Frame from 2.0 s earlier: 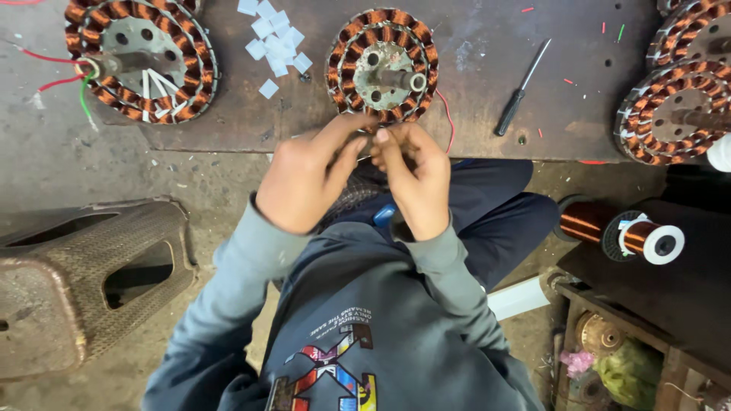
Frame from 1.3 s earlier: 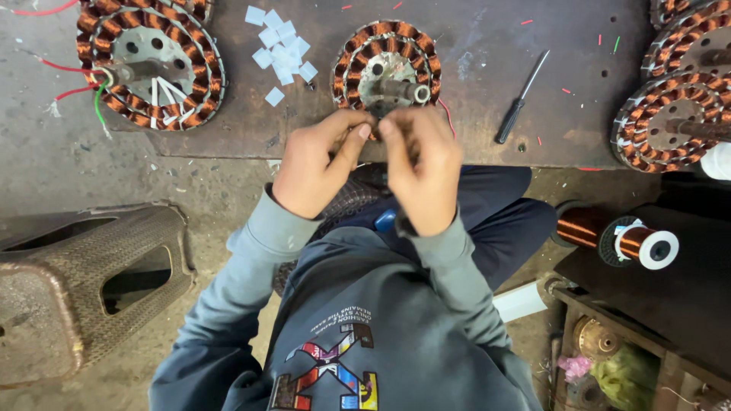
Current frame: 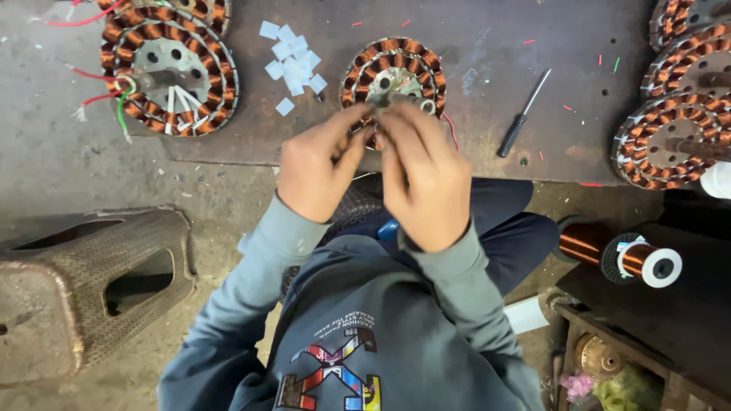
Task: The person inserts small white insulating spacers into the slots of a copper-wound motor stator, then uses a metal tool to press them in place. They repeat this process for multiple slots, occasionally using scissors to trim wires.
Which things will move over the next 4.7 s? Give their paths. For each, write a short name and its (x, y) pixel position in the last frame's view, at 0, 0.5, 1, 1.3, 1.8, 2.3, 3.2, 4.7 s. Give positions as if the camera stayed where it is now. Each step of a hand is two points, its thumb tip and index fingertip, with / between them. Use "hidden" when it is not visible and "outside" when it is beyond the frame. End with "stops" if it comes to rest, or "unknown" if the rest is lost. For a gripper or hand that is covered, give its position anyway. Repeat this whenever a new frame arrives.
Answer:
copper-wound stator with shaft: (393, 90) (372, 78) (378, 76) (370, 74) (377, 81) (376, 87) (391, 90) (389, 74)
left hand: (364, 135)/(362, 109) (346, 122)/(345, 97) (358, 102)/(368, 95) (356, 100)/(370, 101) (356, 104)/(361, 92) (360, 126)/(357, 107) (358, 125)/(358, 95) (371, 144)/(376, 130)
right hand: (389, 141)/(385, 115) (352, 108)/(352, 103) (352, 98)/(358, 95) (356, 101)/(365, 98) (353, 108)/(360, 106) (366, 101)/(374, 101) (417, 127)/(435, 91) (387, 157)/(387, 153)

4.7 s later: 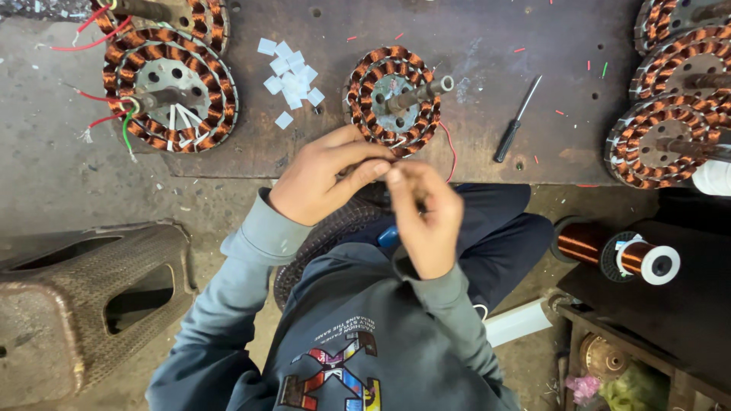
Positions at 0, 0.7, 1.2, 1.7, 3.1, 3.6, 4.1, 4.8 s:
copper-wound stator with shaft: (394, 102) (394, 105) (395, 109) (396, 102) (355, 65) (368, 19) outside outside
left hand: (380, 169)/(384, 155) (378, 169)/(383, 155) (375, 174)/(380, 160) (381, 164)/(384, 149) (397, 43)/(394, 34) unknown
right hand: (395, 179)/(394, 175) (397, 163)/(400, 169) (395, 170)/(391, 163) (402, 169)/(402, 150) (487, 243)/(481, 243) (493, 251)/(484, 249) (485, 248)/(475, 247) (489, 253)/(481, 250)

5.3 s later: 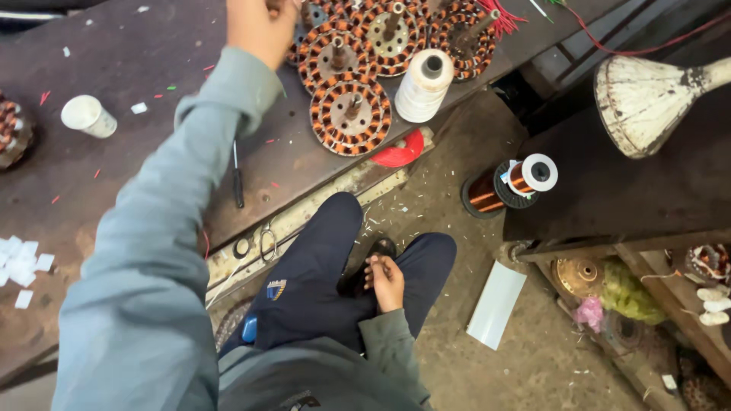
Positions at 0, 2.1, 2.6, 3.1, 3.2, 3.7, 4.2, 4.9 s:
copper-wound stator with shaft: (351, 114) (313, 136) (151, 264) (126, 293) (137, 286) (162, 255) (130, 256) (126, 260)
right hand: (374, 256)/(368, 258) (380, 251)/(375, 249) (370, 250)/(368, 256) (356, 264)/(357, 266) (340, 264)/(343, 266) (205, 253)/(218, 254) (142, 275)/(142, 244) (117, 281)/(75, 287)

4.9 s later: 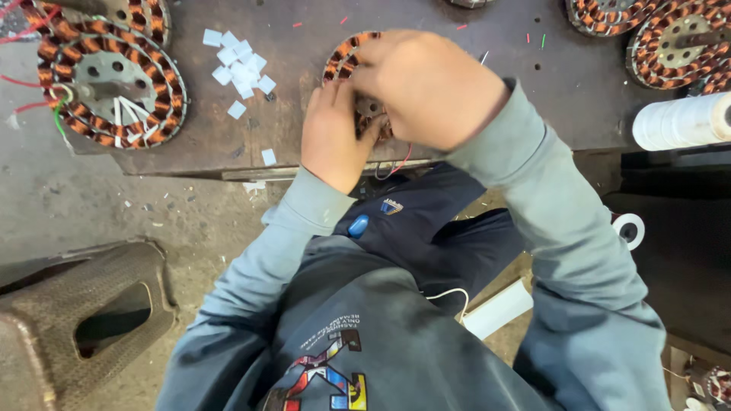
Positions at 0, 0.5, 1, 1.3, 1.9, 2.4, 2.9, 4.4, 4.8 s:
copper-wound stator with shaft: (368, 87) (369, 88) (380, 76) (378, 89) (378, 89) (382, 99) (415, 108) (379, 123) (377, 97)
left hand: (377, 122)/(357, 87) (375, 109)/(369, 94) (409, 100)/(413, 77) (406, 72)/(411, 49) (346, 106)/(261, 6) (362, 98)/(354, 95) (396, 93)/(329, 7) unknown
right hand: (390, 110)/(357, 87) (393, 128)/(395, 102) (449, 95)/(453, 65) (399, 113)/(407, 85) (440, 161)/(449, 145) (452, 222)/(454, 220) (456, 220)/(457, 216) (379, 68)/(383, 67) (479, 3)/(460, 27)

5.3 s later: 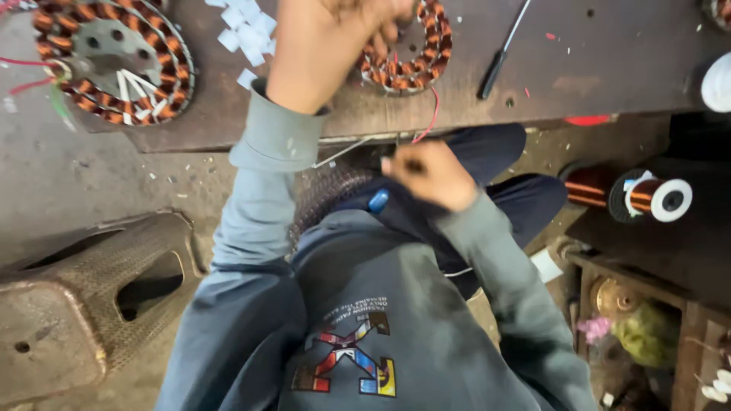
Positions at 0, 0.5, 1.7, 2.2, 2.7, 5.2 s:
large metal scissors: hidden hidden (550, 157) (615, 68) (648, 97) (565, 76)
left hand: (394, 1)/(400, 5) outside outside outside (271, 44)/(247, 27) unknown
right hand: (380, 168)/(403, 175) (406, 119)/(411, 131) (518, 235)/(558, 217) (562, 164)/(651, 129) (592, 158)/(623, 178) (501, 234)/(511, 227)

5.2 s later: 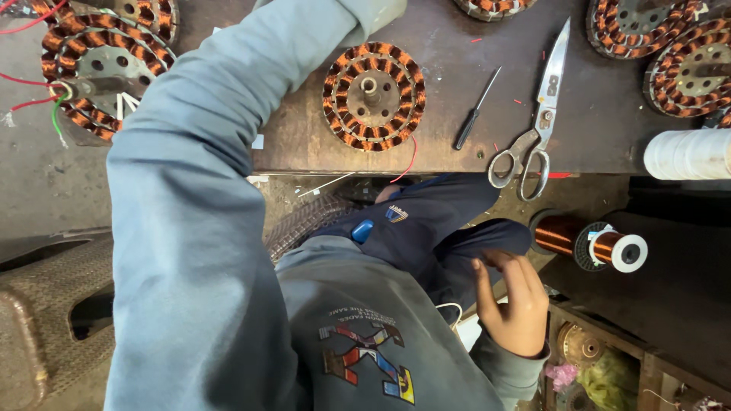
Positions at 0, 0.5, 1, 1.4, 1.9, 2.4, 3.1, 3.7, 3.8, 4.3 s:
thin white insulating sleeve: hidden hidden hidden (374, 232) (436, 214) (422, 232) (432, 224) (431, 220) stops
right hand: (479, 262)/(489, 255) (488, 266)/(497, 260) (451, 264)/(459, 257) (383, 240)/(384, 227) (440, 219)/(444, 209) (422, 237)/(435, 230) (430, 228)/(452, 224) (429, 221)/(448, 220) stops

